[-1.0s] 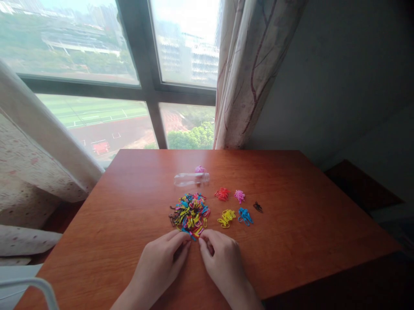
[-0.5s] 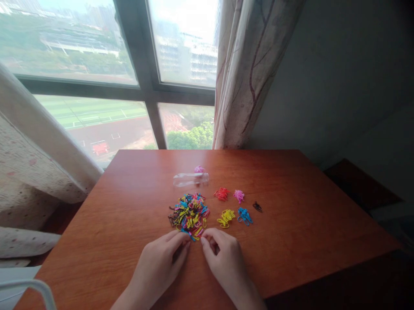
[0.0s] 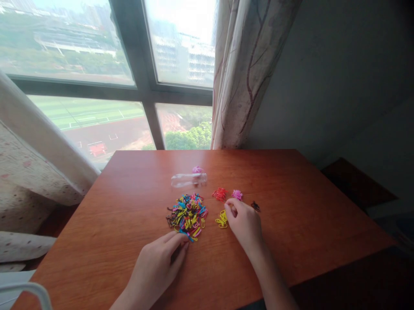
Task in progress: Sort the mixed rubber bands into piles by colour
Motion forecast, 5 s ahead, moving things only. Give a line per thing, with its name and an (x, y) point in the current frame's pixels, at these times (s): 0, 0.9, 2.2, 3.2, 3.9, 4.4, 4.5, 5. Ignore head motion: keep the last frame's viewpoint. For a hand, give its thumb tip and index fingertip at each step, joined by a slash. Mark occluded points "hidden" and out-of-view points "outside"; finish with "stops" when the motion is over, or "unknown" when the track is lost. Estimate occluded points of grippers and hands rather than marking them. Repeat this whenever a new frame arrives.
yellow rubber band: (193, 239) (193, 239) (216, 220) hidden hidden hidden hidden hidden
pink rubber band: hidden hidden hidden hidden (198, 235) (198, 238) (200, 236) (241, 195)
left hand: (183, 245)/(189, 245) (186, 244)/(190, 245) (208, 222)/(213, 227) (183, 234)/(188, 234) (180, 245)/(186, 244) stops
right hand: (228, 206)/(226, 208) (212, 230)/(208, 236) (212, 249)/(207, 257) (210, 242)/(205, 232) (207, 237)/(202, 238) (204, 238)/(201, 243) (206, 235)/(204, 240) (244, 193)/(244, 197)

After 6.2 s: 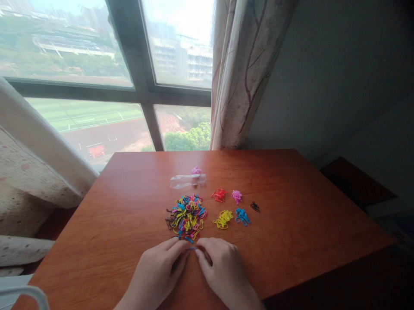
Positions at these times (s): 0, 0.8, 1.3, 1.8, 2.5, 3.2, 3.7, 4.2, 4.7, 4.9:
blue rubber band: (193, 249) (197, 246) (245, 219) hidden hidden hidden hidden hidden hidden hidden
yellow rubber band: hidden hidden hidden hidden (196, 234) (201, 229) (223, 214) hidden hidden hidden
left hand: (183, 251)/(190, 252) (182, 248)/(186, 247) (182, 249)/(186, 249) (182, 248)/(186, 249) (189, 241)/(193, 239) (194, 236)/(198, 239) (216, 218)/(217, 222) (185, 225)/(187, 226) (173, 248)/(176, 247) (180, 247)/(183, 246)
right hand: (202, 251)/(197, 252) (208, 249)/(202, 255) (249, 223)/(246, 224) (243, 223)/(240, 224) (216, 241)/(212, 246) (216, 241)/(211, 246) (219, 243)/(215, 250) (216, 242)/(211, 247) (208, 241)/(205, 246) (206, 240)/(201, 243)

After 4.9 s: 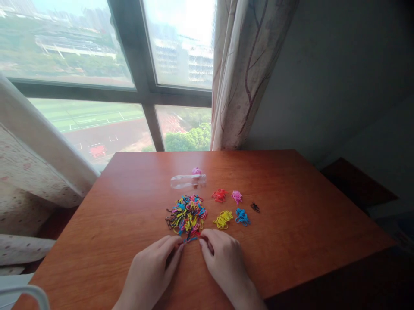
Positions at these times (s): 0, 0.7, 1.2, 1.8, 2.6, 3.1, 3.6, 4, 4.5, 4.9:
blue rubber band: (184, 243) (184, 245) (187, 245) (194, 245) (207, 241) (206, 241) (242, 217) hidden hidden hidden
red rubber band: hidden hidden hidden hidden (192, 241) (191, 240) (191, 239) (202, 216) (220, 192) hidden
left hand: (179, 247)/(183, 246) (178, 250)/(181, 251) (179, 248)/(184, 249) (185, 250)/(191, 252) (185, 245)/(189, 243) (185, 243)/(188, 243) (185, 245)/(188, 245) (197, 219)/(198, 223) (216, 196)/(214, 200) (212, 198)/(209, 202)
right hand: (206, 240)/(201, 243) (206, 242)/(201, 243) (206, 243)/(201, 246) (202, 249)/(196, 249) (214, 244)/(210, 244) (215, 244)/(210, 244) (246, 221)/(243, 220) (240, 224)/(235, 221) (221, 240)/(214, 237) (220, 241)/(213, 239)

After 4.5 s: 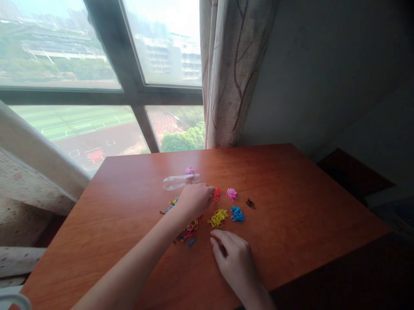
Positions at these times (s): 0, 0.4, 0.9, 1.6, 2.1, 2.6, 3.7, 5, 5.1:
blue rubber band: (191, 242) (191, 242) (191, 242) (193, 241) (241, 217) hidden hidden hidden hidden
left hand: (211, 196)/(209, 199) (206, 198)/(204, 202) (183, 242)/(188, 242) (181, 248)/(187, 251) (182, 248)/(187, 251) (181, 246)/(187, 246) (188, 237)/(190, 241) (182, 239)/(185, 239) (181, 239)/(185, 240)
right hand: (216, 240)/(210, 237) (216, 241)/(208, 239) (205, 243)/(199, 242) (202, 242)/(199, 249) (245, 217)/(245, 219) (221, 233)/(217, 234) (214, 239)/(209, 241) stops

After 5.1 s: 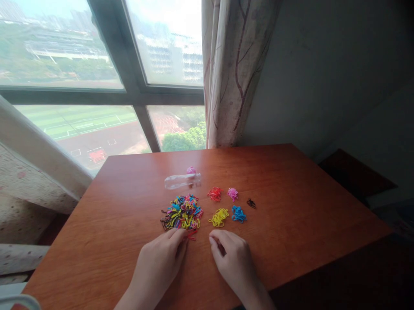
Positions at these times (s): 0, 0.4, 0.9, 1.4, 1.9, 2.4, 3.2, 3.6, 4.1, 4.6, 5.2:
red rubber band: (191, 234) (192, 232) (214, 190) hidden hidden hidden hidden hidden hidden hidden hidden
black rubber band: hidden hidden hidden hidden (172, 238) (176, 241) (195, 243) (241, 213) (252, 206) hidden hidden
pink rubber band: hidden hidden (180, 238) (180, 238) (180, 238) (180, 238) hidden hidden (182, 239) (182, 239) (190, 235)
left hand: (182, 238)/(186, 239) (183, 237)/(186, 240) (208, 193)/(208, 196) (205, 194)/(204, 196) (165, 241)/(170, 239) (169, 243)/(173, 244) (186, 245)/(190, 248) (181, 246)/(186, 250) (177, 245)/(179, 246) (181, 243)/(180, 247) (183, 240)/(187, 241)
right hand: (215, 238)/(210, 242) (215, 238)/(210, 242) (215, 240)/(208, 242) (215, 240)/(208, 244) (211, 242)/(205, 247) (207, 245)/(202, 250) (204, 247)/(200, 253) (243, 217)/(240, 218) (255, 210)/(253, 210) (215, 236)/(210, 239) (212, 240)/(205, 245)

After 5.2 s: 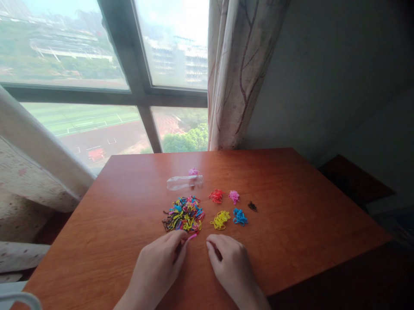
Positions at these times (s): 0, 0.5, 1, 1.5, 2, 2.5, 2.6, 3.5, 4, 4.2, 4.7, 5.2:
pink rubber band: (191, 237) (233, 194) hidden hidden hidden hidden hidden hidden hidden hidden hidden hidden
yellow rubber band: hidden hidden hidden (199, 225) (200, 226) (208, 226) (218, 226) hidden hidden hidden hidden hidden
red rubber band: (194, 235) (194, 235) (194, 235) (194, 235) (194, 235) (194, 235) (194, 235) (195, 238) (196, 240) (193, 241) (192, 239) (216, 193)
left hand: (185, 241)/(188, 242) (229, 197)/(227, 200) (225, 196)/(224, 196) (184, 238)/(188, 239) (184, 244)/(187, 247) (184, 244)/(187, 248) (185, 244)/(187, 248) (184, 245)/(187, 249) (184, 245)/(187, 249) (184, 245)/(190, 243) (183, 243)/(189, 244) (210, 196)/(210, 200)
right hand: (213, 243)/(207, 247) (212, 243)/(207, 247) (212, 244)/(206, 247) (208, 242)/(203, 243) (204, 232)/(201, 230) (215, 232)/(209, 237) (223, 232)/(218, 236) (206, 242)/(202, 244) (205, 243)/(201, 247) (207, 243)/(201, 247) (206, 244)/(198, 243) (206, 245)/(196, 245)

